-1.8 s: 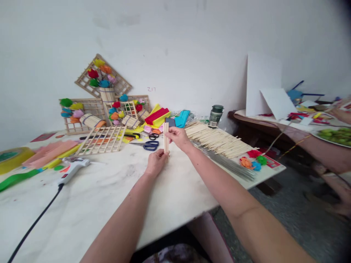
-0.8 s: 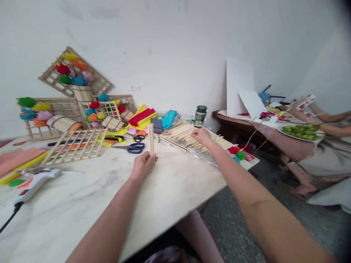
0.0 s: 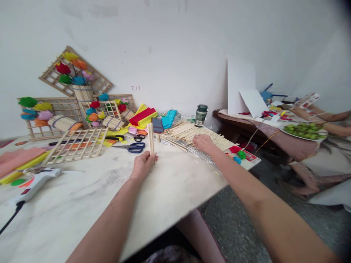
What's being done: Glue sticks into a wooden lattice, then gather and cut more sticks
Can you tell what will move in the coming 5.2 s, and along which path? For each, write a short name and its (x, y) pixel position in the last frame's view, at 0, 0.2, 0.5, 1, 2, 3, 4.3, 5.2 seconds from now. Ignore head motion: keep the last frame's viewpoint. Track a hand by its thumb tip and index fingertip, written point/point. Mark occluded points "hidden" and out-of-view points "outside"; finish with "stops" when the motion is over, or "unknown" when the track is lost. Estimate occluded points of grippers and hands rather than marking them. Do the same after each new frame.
thin wooden stick: hidden hidden (186, 131) (169, 131) (161, 146) hidden hidden hidden
thin wooden stick: hidden hidden hidden hidden hidden hidden (173, 130) (154, 142)
right hand: (196, 143)/(195, 142) (197, 139)/(195, 139) (194, 125)/(193, 125) (171, 118)/(173, 119) (160, 128)/(160, 124) (203, 140)/(199, 140) (175, 119)/(175, 119) (153, 138)/(153, 140)

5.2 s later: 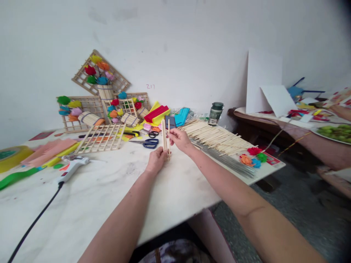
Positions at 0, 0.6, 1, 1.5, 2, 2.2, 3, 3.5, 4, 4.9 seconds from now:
left hand: (168, 150)/(169, 152) (169, 151)/(169, 152) (169, 151)/(170, 150) (172, 151)/(172, 151) (173, 152)/(173, 150) (175, 150)/(175, 147) (177, 144)/(176, 150) (177, 144)/(172, 153) (176, 143)/(174, 152) (177, 145)/(179, 147)
right hand: (167, 135)/(167, 136) (167, 140)/(164, 137) (165, 140)/(166, 139) (167, 142)/(166, 138) (167, 140)/(168, 141) (168, 139)/(170, 141) (184, 135)/(183, 134) (205, 141)/(203, 142) (204, 129)/(202, 129) (173, 122)/(175, 123)

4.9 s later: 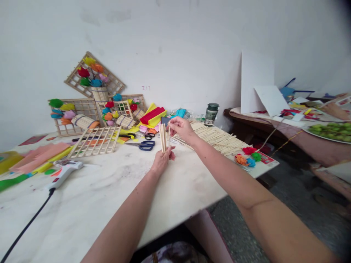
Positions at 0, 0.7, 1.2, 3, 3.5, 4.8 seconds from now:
left hand: (172, 146)/(175, 149) (173, 147)/(171, 156) (174, 147)/(170, 156) (174, 147)/(169, 155) (174, 147)/(169, 155) (172, 146)/(171, 153)
right hand: (168, 124)/(170, 124) (168, 125)/(168, 125) (207, 133)/(205, 134) unknown

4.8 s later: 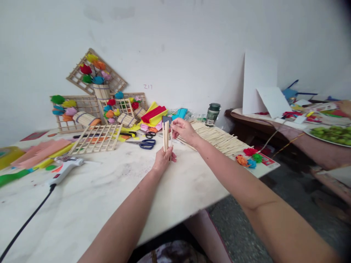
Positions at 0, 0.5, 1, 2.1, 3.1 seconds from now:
right hand: (170, 125)/(172, 126) (171, 127)/(167, 122) (175, 125)/(169, 121) (210, 144)/(211, 142) (214, 142)/(210, 141)

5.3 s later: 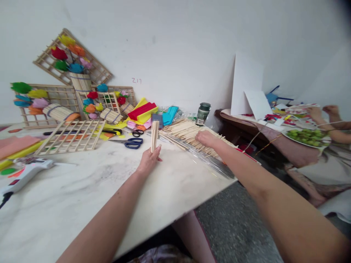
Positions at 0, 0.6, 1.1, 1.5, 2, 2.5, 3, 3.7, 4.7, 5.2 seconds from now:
thin wooden stick: hidden (171, 136) (157, 139) hidden hidden hidden hidden hidden hidden hidden
thin wooden stick: hidden hidden hidden hidden hidden hidden hidden hidden (180, 126) (159, 140)
left hand: (162, 147)/(157, 155) (161, 146)/(162, 151) (160, 146)/(158, 151) (161, 147)/(158, 150) (161, 148)/(158, 155) (161, 147)/(157, 157) (161, 145)/(156, 153) (161, 144)/(155, 153) (160, 143)/(159, 152) (159, 144)/(162, 146)
right hand: (200, 139)/(199, 141) (172, 118)/(175, 121) (155, 126)/(158, 128) (155, 128)/(151, 125) (152, 126)/(146, 117) (147, 127)/(144, 124) (151, 126)/(147, 124) (205, 138)/(204, 139) (183, 116)/(181, 115) (157, 130)/(159, 129)

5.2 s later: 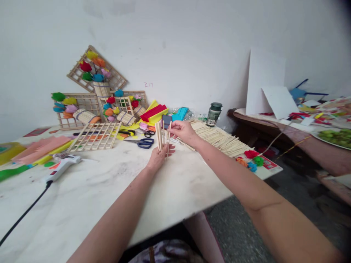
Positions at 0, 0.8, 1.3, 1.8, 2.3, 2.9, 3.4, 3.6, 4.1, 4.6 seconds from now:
thin wooden stick: (169, 140) (167, 140) (172, 133) (207, 121) hidden hidden hidden hidden hidden hidden
right hand: (167, 130)/(169, 130) (165, 131)/(165, 130) (172, 126)/(171, 126) (209, 124)/(207, 125) (232, 149)/(228, 150) (210, 141)/(207, 141) (213, 142)/(211, 142) (214, 143)/(212, 143) unknown

